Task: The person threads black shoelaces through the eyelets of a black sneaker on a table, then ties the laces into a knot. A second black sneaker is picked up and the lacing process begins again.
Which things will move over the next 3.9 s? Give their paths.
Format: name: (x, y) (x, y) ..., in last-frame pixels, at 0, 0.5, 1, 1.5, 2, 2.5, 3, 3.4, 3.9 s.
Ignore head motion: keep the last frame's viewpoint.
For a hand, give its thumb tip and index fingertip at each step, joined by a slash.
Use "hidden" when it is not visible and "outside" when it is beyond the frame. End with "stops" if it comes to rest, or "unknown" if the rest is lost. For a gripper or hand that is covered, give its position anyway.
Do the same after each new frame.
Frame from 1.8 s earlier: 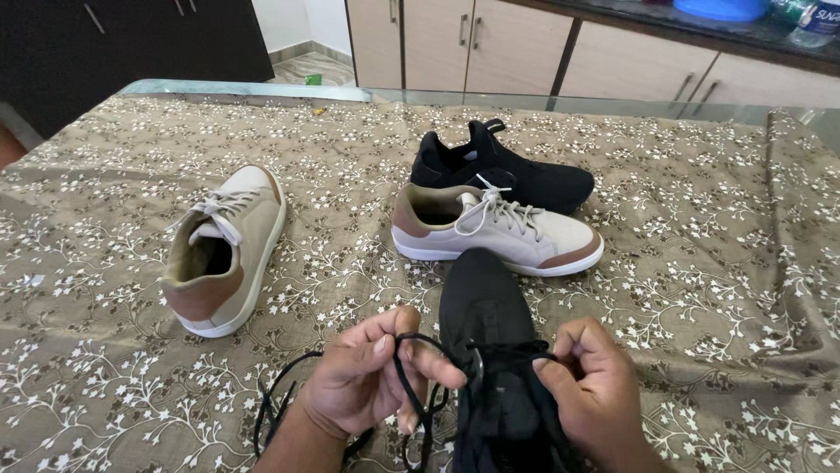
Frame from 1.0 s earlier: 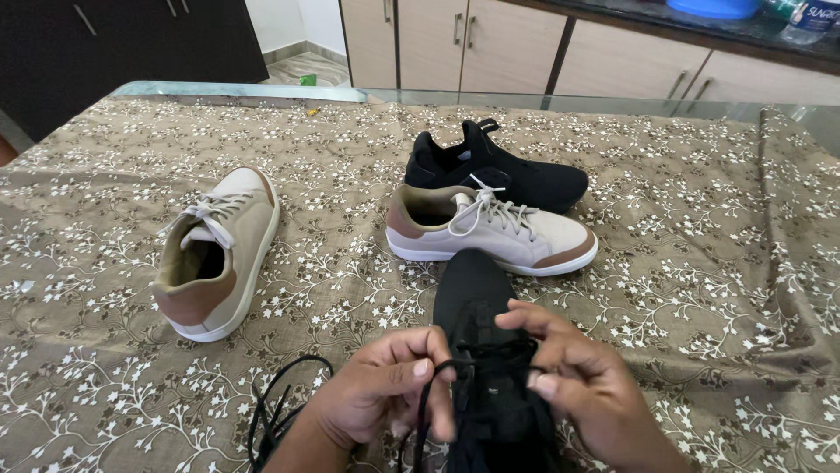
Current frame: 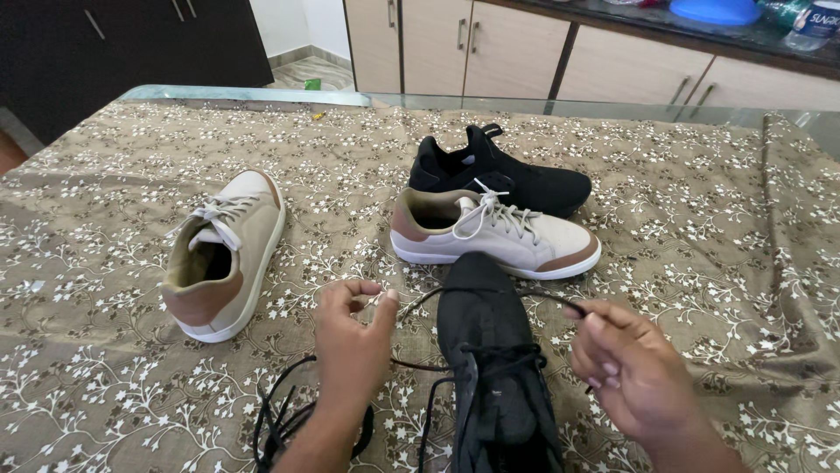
black shoelace: (472, 292) (496, 364) (505, 353) (503, 355) (501, 359) (518, 373) (518, 368) (526, 367) (529, 366)
left hand: (390, 294)/(373, 292) (483, 376)/(488, 333) (462, 369)/(460, 365) (450, 384)/(452, 374) (488, 382)/(476, 348) (504, 381)/(506, 366) (501, 383)/(499, 369) (510, 383)/(505, 371) (512, 385)/(508, 374)
right hand: (595, 320)/(572, 313) (523, 385)/(508, 368) (573, 336)/(545, 335) (567, 341)/(563, 331) (531, 371)/(536, 361) (528, 384)/(540, 365) (540, 384)/(547, 364) (549, 377)/(543, 357) (548, 377)/(544, 356)

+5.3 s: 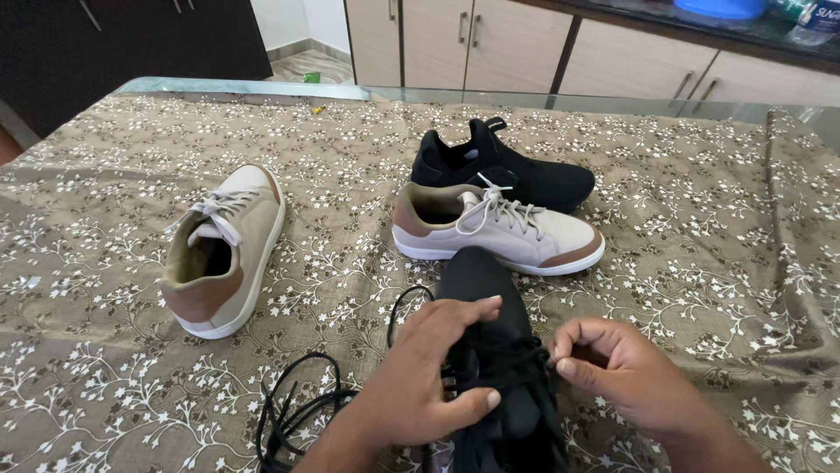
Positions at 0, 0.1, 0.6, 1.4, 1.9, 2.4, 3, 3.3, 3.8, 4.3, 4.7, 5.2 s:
black shoelace: (518, 360) (526, 360) (533, 368) (512, 354) (513, 354) (504, 363) (543, 368) (551, 369) (501, 354) stops
left hand: (490, 401)/(492, 307) (485, 409)/(491, 322) (473, 397)/(472, 338) (446, 358)/(446, 347) (405, 336)/(440, 335) (405, 309)/(439, 328) (445, 387)/(484, 357) (460, 388)/(480, 359) (467, 378)/(435, 397) (444, 365)/(416, 391) (412, 313)/(395, 347) (398, 294)/(380, 279)
right hand: (557, 363)/(560, 364) (575, 346)/(575, 350) (586, 326)/(573, 334) (607, 322)/(595, 335) (664, 296)/(668, 317) (559, 382)/(566, 395) (610, 318)/(608, 338) (696, 276)/(699, 309) (548, 384)/(561, 397) (580, 364)/(601, 387) (588, 314)/(596, 337) (607, 302)/(622, 285)

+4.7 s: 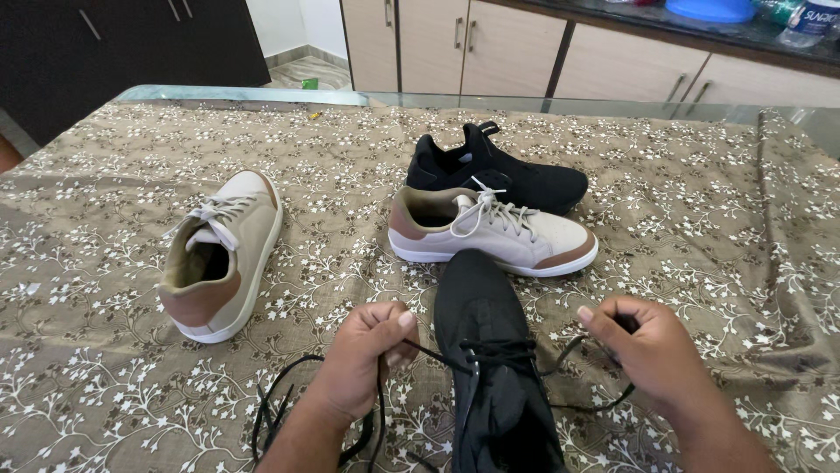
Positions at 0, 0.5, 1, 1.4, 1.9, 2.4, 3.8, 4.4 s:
black shoelace: (501, 355) (504, 354) (530, 358) (541, 357) (554, 330) (499, 356) (478, 374) (482, 366)
left hand: (410, 313)/(394, 347) (397, 295)/(380, 281) (438, 333)/(422, 345) (466, 410)/(425, 401) (468, 413)/(434, 392) (450, 396)/(427, 400) (447, 393)/(433, 405) (445, 369)/(433, 386)
right hand: (585, 315)/(593, 337) (604, 303)/(619, 286) (559, 393)/(558, 364) (580, 330)/(583, 333) (667, 276)/(648, 271) (513, 389)/(508, 372) (493, 400)/(486, 384) (494, 404)/(495, 384)

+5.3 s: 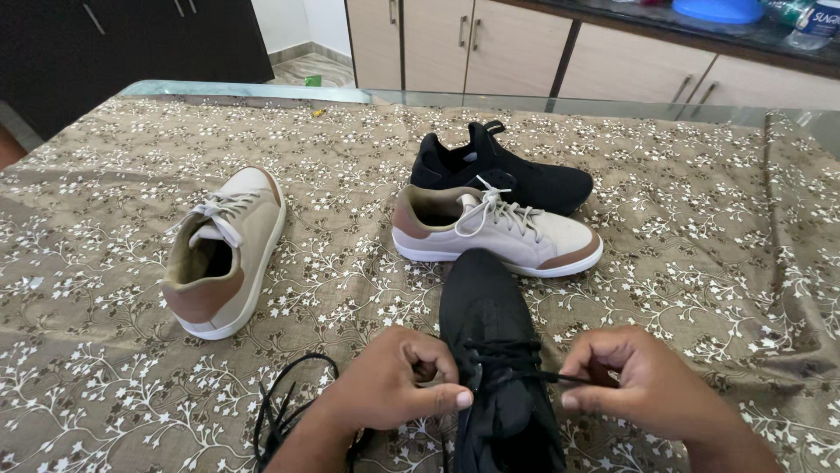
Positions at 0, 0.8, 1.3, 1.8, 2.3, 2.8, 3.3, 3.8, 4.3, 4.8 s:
black shoelace: (512, 373) (493, 369) (497, 364) (449, 379) (473, 368) (444, 357) (447, 331) (475, 364) (496, 346) (498, 325)
left hand: (464, 401)/(442, 400) (392, 280)/(385, 305) (442, 365)/(423, 375) (361, 305)/(358, 327) (445, 419)/(430, 411) (412, 353)/(410, 304) (412, 306)/(409, 315) (453, 386)/(488, 340) (462, 380)/(489, 322) (381, 290)/(404, 298)
right hand: (568, 404)/(573, 387) (561, 353)/(562, 344) (559, 365)/(555, 352) (549, 383)/(542, 370) (539, 407)/(519, 361) (540, 405)/(520, 357) (553, 381)/(541, 357) (551, 433)/(514, 407) (562, 433)/(510, 399) (696, 296)/(667, 299)

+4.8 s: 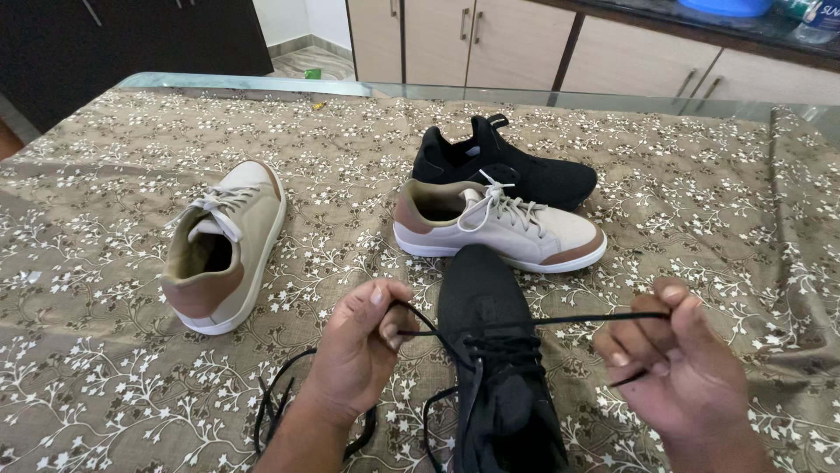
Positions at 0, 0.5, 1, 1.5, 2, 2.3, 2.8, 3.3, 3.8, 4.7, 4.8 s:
black shoelace: (499, 325) (503, 316) (523, 378) (540, 366) (544, 374) (547, 372) (546, 374) (549, 375) (550, 379) (522, 372) (521, 373)
left hand: (380, 289)/(403, 297) (419, 310)/(409, 325) (513, 376)/(509, 327) (526, 381)/(530, 367) (537, 385)/(524, 383) (538, 392)/(526, 385) (544, 395)/(532, 385) (544, 397)/(525, 395) (548, 397)/(534, 389) (480, 417)/(486, 342) (480, 415)/(487, 340)
right hand: (700, 295)/(671, 298) (650, 311)/(633, 294) (548, 384)/(532, 363) (551, 369)/(545, 360) (548, 393)/(539, 363) (562, 388)/(539, 346) (565, 385)/(545, 350) (556, 384)/(551, 371) (557, 392)/(558, 391) (561, 388)/(564, 386) (560, 406)/(572, 407)

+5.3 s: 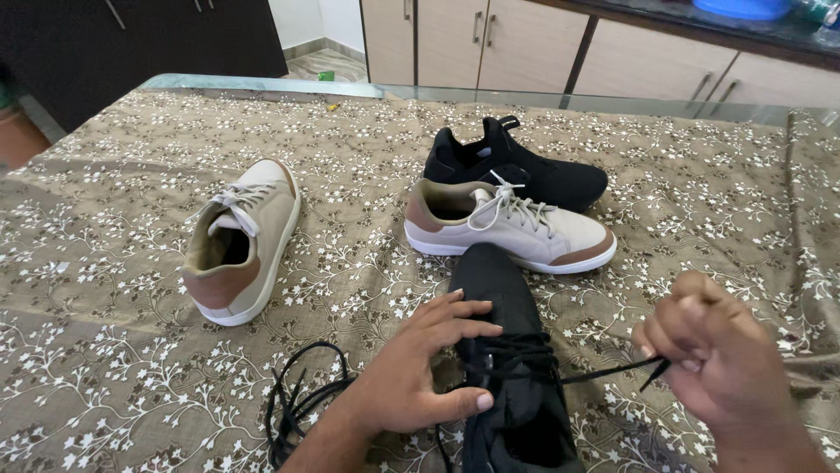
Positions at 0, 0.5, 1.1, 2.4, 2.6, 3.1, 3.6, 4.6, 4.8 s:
black shoelace: (558, 377) (549, 372) (522, 361) (517, 354) (516, 355) (516, 355) (520, 343) (528, 340) (531, 342)
left hand: (484, 406)/(494, 333) (481, 402)/(488, 336) (456, 370)/(459, 323) (345, 267)/(366, 260) (328, 267)/(347, 257) (343, 260)/(366, 249) (497, 298)/(503, 294) (527, 365)/(507, 317) (530, 367)/(516, 342)
right hand: (698, 286)/(705, 329) (624, 356)/(648, 382) (631, 335)/(627, 313) (690, 280)/(667, 277) (715, 296)/(695, 288) (730, 287)/(712, 287) (577, 305)/(572, 305) (555, 354)/(543, 347) (550, 346)/(572, 321)

